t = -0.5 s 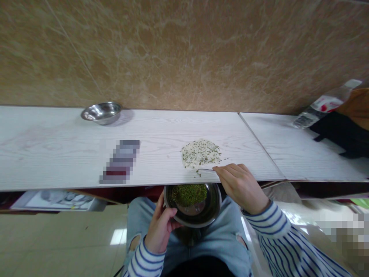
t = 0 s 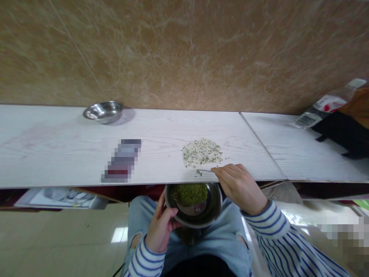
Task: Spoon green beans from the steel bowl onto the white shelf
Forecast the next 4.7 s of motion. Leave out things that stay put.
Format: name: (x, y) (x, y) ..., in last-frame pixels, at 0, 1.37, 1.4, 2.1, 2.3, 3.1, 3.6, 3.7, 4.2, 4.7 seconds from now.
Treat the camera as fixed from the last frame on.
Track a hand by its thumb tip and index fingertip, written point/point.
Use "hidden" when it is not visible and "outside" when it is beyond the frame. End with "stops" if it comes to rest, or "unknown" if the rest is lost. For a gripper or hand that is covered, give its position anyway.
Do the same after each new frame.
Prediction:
small shiny spoon: (204, 169) (192, 181) (194, 179) (198, 155) (198, 154) (197, 158) (196, 165) (195, 168) (216, 170) (215, 174)
left hand: (177, 207)/(168, 189) (168, 210)/(160, 190) (168, 210)/(160, 190) (173, 207)/(165, 189) (173, 207)/(165, 189) (175, 209)/(169, 191) (174, 209)/(168, 190) (174, 209)/(168, 190) (174, 209)/(168, 190) (178, 209)/(171, 189)
right hand: (218, 177)/(212, 171) (208, 188)/(200, 180) (209, 187)/(201, 179) (207, 159)/(204, 154) (208, 157)/(205, 152) (208, 165)/(203, 160) (208, 174)/(203, 168) (207, 176)/(202, 169) (231, 179)/(224, 172) (229, 184)/(222, 176)

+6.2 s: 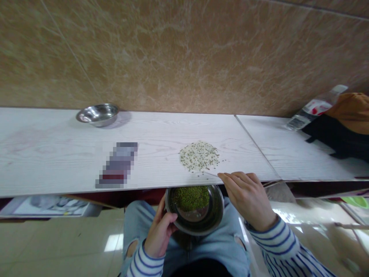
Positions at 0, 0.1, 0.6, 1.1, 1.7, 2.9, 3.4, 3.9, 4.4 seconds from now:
large steel bowl of green beans: (194, 209) (195, 209) (194, 209) (193, 209) (191, 209) (189, 209) (189, 209) (186, 209) (196, 210)
small shiny spoon: (211, 174) (211, 173) (210, 176) (205, 172) (200, 172) (197, 170) (193, 172) (192, 177) (200, 175)
left hand: (175, 213)/(168, 193) (176, 213)/(169, 193) (175, 213)/(168, 193) (174, 213)/(167, 193) (172, 213)/(165, 193) (169, 214)/(162, 193) (169, 213)/(161, 193) (166, 213)/(160, 193) (176, 214)/(169, 193)
right hand: (226, 184)/(218, 176) (226, 184)/(219, 176) (226, 187)/(218, 178) (219, 182)/(213, 174) (214, 181)/(208, 173) (209, 177)/(204, 171) (208, 179)/(201, 173) (207, 184)/(200, 178) (214, 183)/(208, 177)

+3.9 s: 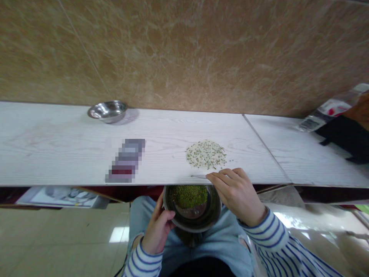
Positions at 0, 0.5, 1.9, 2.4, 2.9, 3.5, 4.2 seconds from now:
large steel bowl of green beans: (192, 207) (202, 209) (202, 208) (202, 207) (203, 208) (204, 208) (208, 209)
small shiny spoon: (199, 176) (207, 174) (209, 168) (207, 154) (212, 159) (229, 146) (238, 153)
left hand: (172, 210)/(165, 190) (182, 211)/(175, 190) (183, 211)/(175, 191) (183, 209)/(175, 190) (185, 210)/(177, 191) (185, 210)/(176, 190) (189, 212)/(181, 191)
right hand: (214, 184)/(207, 177) (222, 183)/(215, 177) (222, 174)/(216, 170) (221, 157)/(215, 154) (225, 164)/(220, 161) (239, 148)/(235, 145) (248, 158)/(244, 153)

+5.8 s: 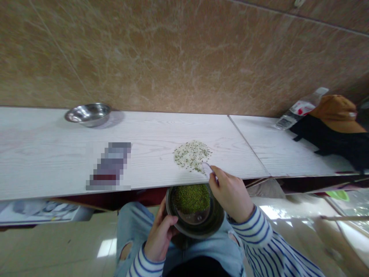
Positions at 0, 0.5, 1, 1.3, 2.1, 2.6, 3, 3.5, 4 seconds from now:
small shiny spoon: (207, 169) (204, 166) (206, 176) (201, 169) (213, 165) (214, 166) (215, 168) (215, 168) (207, 174)
right hand: (213, 175)/(209, 168) (213, 172)/(209, 164) (221, 178)/(213, 175) (212, 170)/(207, 166) (225, 169)/(219, 163) (227, 171)/(220, 166) (228, 175)/(222, 169) (227, 174)/(222, 168) (221, 181)/(214, 174)

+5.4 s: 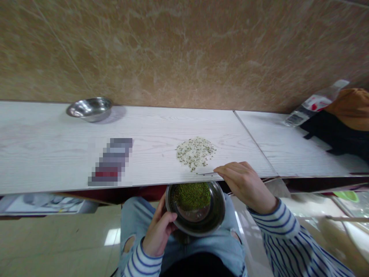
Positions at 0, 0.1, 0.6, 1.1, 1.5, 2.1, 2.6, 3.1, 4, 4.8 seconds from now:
small shiny spoon: (206, 173) (205, 173) (204, 169) (207, 169) (206, 177) (200, 172) (204, 164) (202, 169) (203, 169) (202, 167)
right hand: (222, 176)/(214, 172) (222, 176)/(213, 173) (220, 172)/(213, 168) (222, 171)/(215, 168) (223, 181)/(214, 177) (215, 178)/(208, 171) (218, 170)/(212, 165) (216, 175)/(210, 169) (218, 174)/(210, 168) (215, 172)/(209, 167)

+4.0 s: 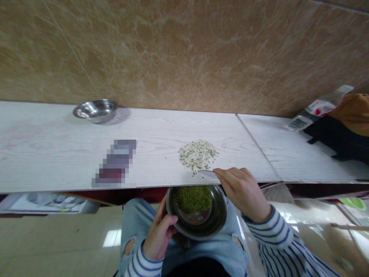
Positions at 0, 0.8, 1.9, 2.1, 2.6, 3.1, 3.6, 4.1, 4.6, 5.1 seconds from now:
large steel bowl of green beans: (197, 211) (195, 210) (193, 211) (193, 210) (193, 210) (196, 210) (192, 210) (190, 208) (190, 206) (193, 205)
small shiny spoon: (206, 172) (205, 169) (200, 171) (200, 171) (196, 174) (195, 183) (197, 169) (198, 165) (193, 160) (196, 153)
left hand: (175, 215)/(168, 193) (174, 215)/(167, 193) (173, 215)/(167, 194) (172, 214)/(166, 193) (172, 214)/(167, 192) (176, 214)/(170, 192) (172, 214)/(166, 193) (169, 212)/(162, 192) (169, 209)/(164, 190) (173, 206)/(168, 187)
right hand: (220, 177)/(213, 171) (218, 176)/(211, 170) (213, 176)/(208, 169) (214, 176)/(207, 170) (210, 178)/(202, 172) (212, 188)/(204, 182) (207, 176)/(201, 169) (207, 171)/(202, 165) (201, 164)/(197, 159) (204, 155)/(201, 152)

